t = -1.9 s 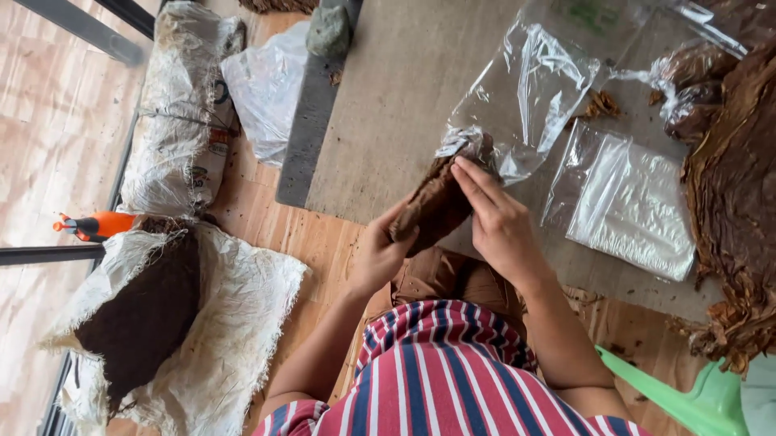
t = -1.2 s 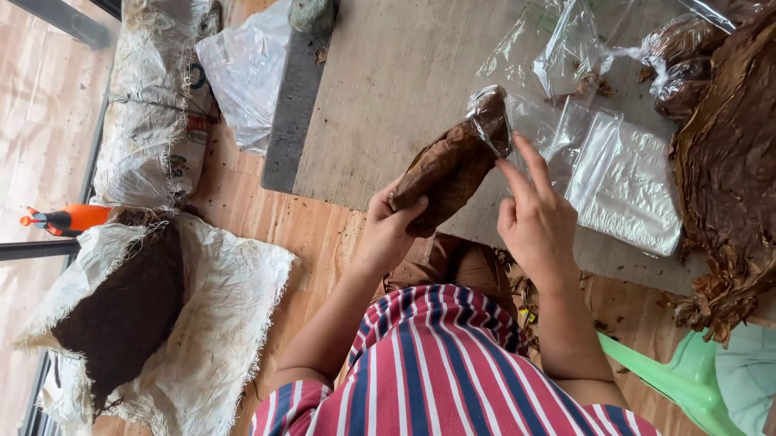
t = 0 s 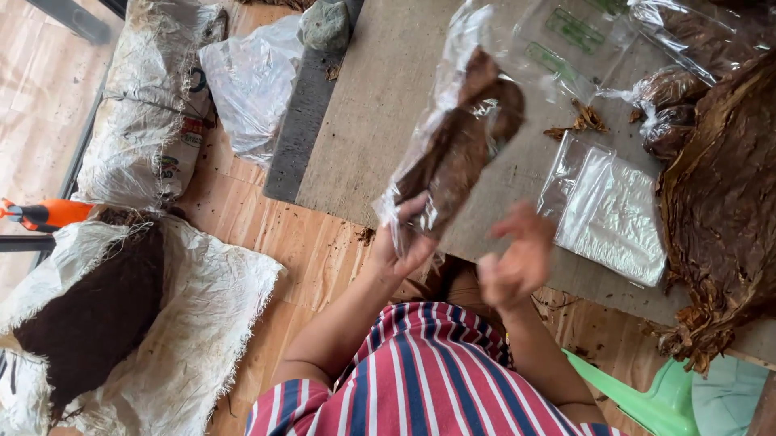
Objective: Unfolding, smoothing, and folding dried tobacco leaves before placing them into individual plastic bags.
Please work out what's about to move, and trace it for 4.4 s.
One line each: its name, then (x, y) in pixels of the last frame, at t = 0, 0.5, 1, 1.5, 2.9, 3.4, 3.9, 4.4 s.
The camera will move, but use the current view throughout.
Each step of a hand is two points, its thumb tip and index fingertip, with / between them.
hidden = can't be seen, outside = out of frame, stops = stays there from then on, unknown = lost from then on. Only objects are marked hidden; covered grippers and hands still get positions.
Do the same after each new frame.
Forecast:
small folded tobacco leaf bundle: (458, 145) (525, 197) (465, 148) (490, 148) (483, 256) (498, 276) (485, 290) (462, 165)
clear plastic bag: (451, 121) (540, 167) (470, 134) (483, 162) (527, 223) (500, 261) (487, 280) (460, 148)
left hand: (426, 194)/(433, 184) (470, 226)/(472, 221) (442, 186)/(438, 186) (464, 185)/(472, 165) (503, 229)/(501, 233) (506, 271)/(493, 259) (551, 236)/(569, 258) (466, 91)/(497, 112)
right hand: (484, 250)/(511, 225) (582, 165)/(569, 142) (452, 226)/(451, 214) (500, 247)/(515, 228) (658, 144)/(642, 132) (483, 241)/(472, 232) (485, 156)/(482, 170) (431, 224)/(423, 169)

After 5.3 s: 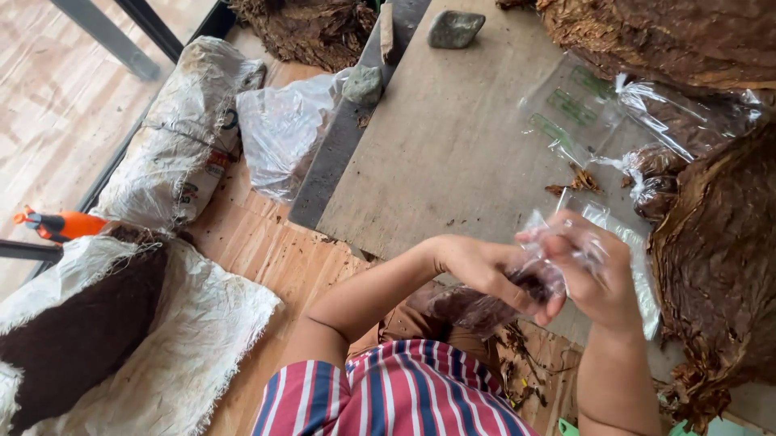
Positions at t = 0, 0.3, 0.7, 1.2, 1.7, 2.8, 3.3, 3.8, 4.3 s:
small folded tobacco leaf bundle: (491, 303) (495, 320) (493, 331) (514, 291) (495, 261) (478, 320) (473, 311) (441, 312) (438, 315)
clear plastic bag: (515, 285) (525, 304) (507, 321) (523, 262) (504, 221) (495, 307) (509, 286) (456, 302) (448, 311)
left hand: (527, 302)/(551, 309) (530, 335)/(559, 336) (544, 314)/(561, 334) (530, 227)/(545, 236) (526, 231)/(539, 207) (537, 307)/(530, 329) (532, 274)/(514, 299) (486, 267)/(493, 278) (505, 299)/(492, 314)
right hand: (544, 244)/(530, 240) (561, 266)/(549, 261) (540, 283)/(536, 260) (584, 266)/(558, 197) (490, 273)/(482, 258) (524, 247)/(521, 247) (592, 216)/(591, 214) (479, 288)/(485, 237) (540, 285)/(537, 292)

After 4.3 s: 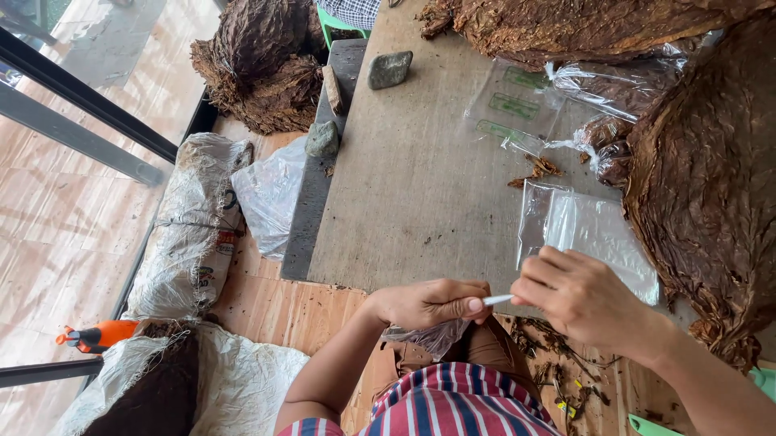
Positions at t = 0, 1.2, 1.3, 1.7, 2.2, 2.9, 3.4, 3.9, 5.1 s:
small folded tobacco leaf bundle: (430, 335) (482, 206) (493, 213) (491, 241) (468, 225) (482, 274) (450, 305) (471, 296) hidden
clear plastic bag: (439, 329) (482, 198) (493, 204) (492, 232) (476, 223) (488, 268) (453, 297) (474, 288) hidden
left hand: (479, 303)/(477, 322) (490, 201)/(483, 197) (492, 211)/(489, 203) (490, 233)/(491, 223) (478, 237)/(476, 225) (494, 266)/(489, 257) (475, 245)/(473, 246) (473, 225)/(467, 195) (411, 241)/(413, 229)
right hand: (523, 283)/(523, 291) (499, 201)/(500, 198) (506, 209)/(510, 198) (510, 230)/(516, 222) (503, 245)/(507, 229) (489, 266)/(492, 255) (491, 250)/(482, 234) (509, 200)/(498, 188) (710, 159)/(714, 135)

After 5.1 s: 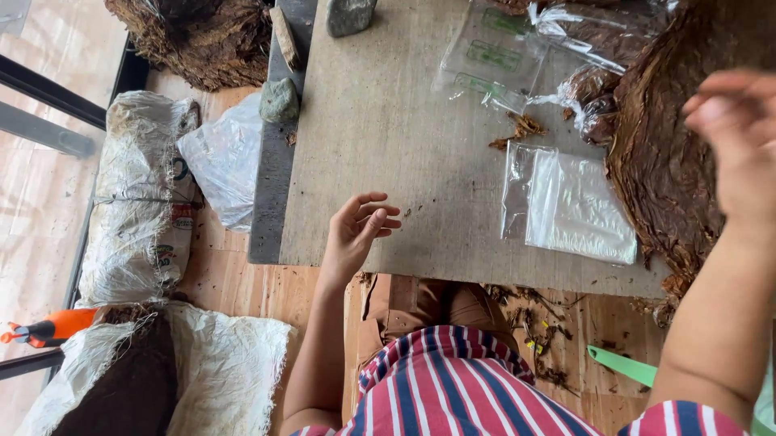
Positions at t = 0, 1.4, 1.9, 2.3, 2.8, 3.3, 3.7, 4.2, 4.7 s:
large dried tobacco leaf: (679, 139) (705, 158) (395, 142) (415, 216) (484, 143) (496, 164) (435, 187) (405, 189) (389, 187)
left hand: (384, 213)/(385, 198) (424, 220)/(432, 212) (389, 222)/(384, 224) (364, 277)/(361, 255) (330, 215)/(334, 175) (446, 206)/(450, 186) (368, 174)/(388, 152) (339, 213)/(303, 182) (309, 205)/(306, 191)
right hand: (709, 106)/(719, 78) (731, 221)/(725, 209) (486, 214)/(474, 210) (524, 132)/(468, 131) (632, 146)/(623, 103) (607, 166)/(620, 143) (461, 216)/(429, 184) (435, 184)/(425, 151) (423, 169)/(406, 143)

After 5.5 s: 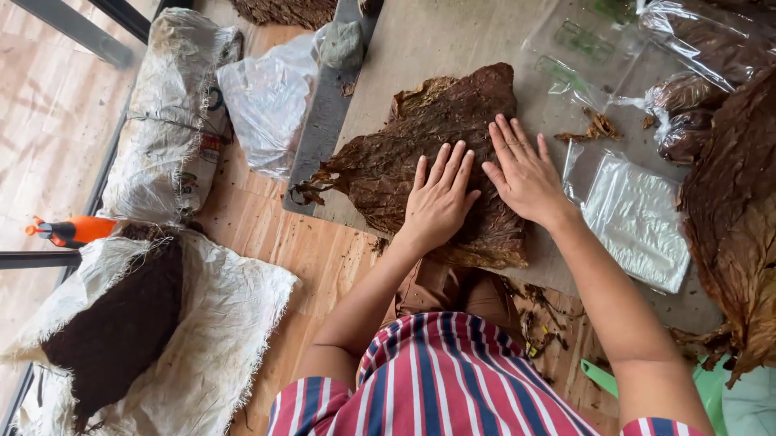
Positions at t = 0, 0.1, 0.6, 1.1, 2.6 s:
large dried tobacco leaf: (436, 163) (435, 163) (437, 159) (441, 165) (420, 178)
left hand: (477, 194)/(471, 152) (477, 196)/(471, 154) (480, 193)/(475, 146) (478, 195)/(468, 156) (379, 232)/(383, 202)
right hand: (484, 163)/(492, 126) (479, 157)/(491, 121) (468, 118)/(490, 81) (491, 258)/(502, 209) (410, 227)/(402, 216)

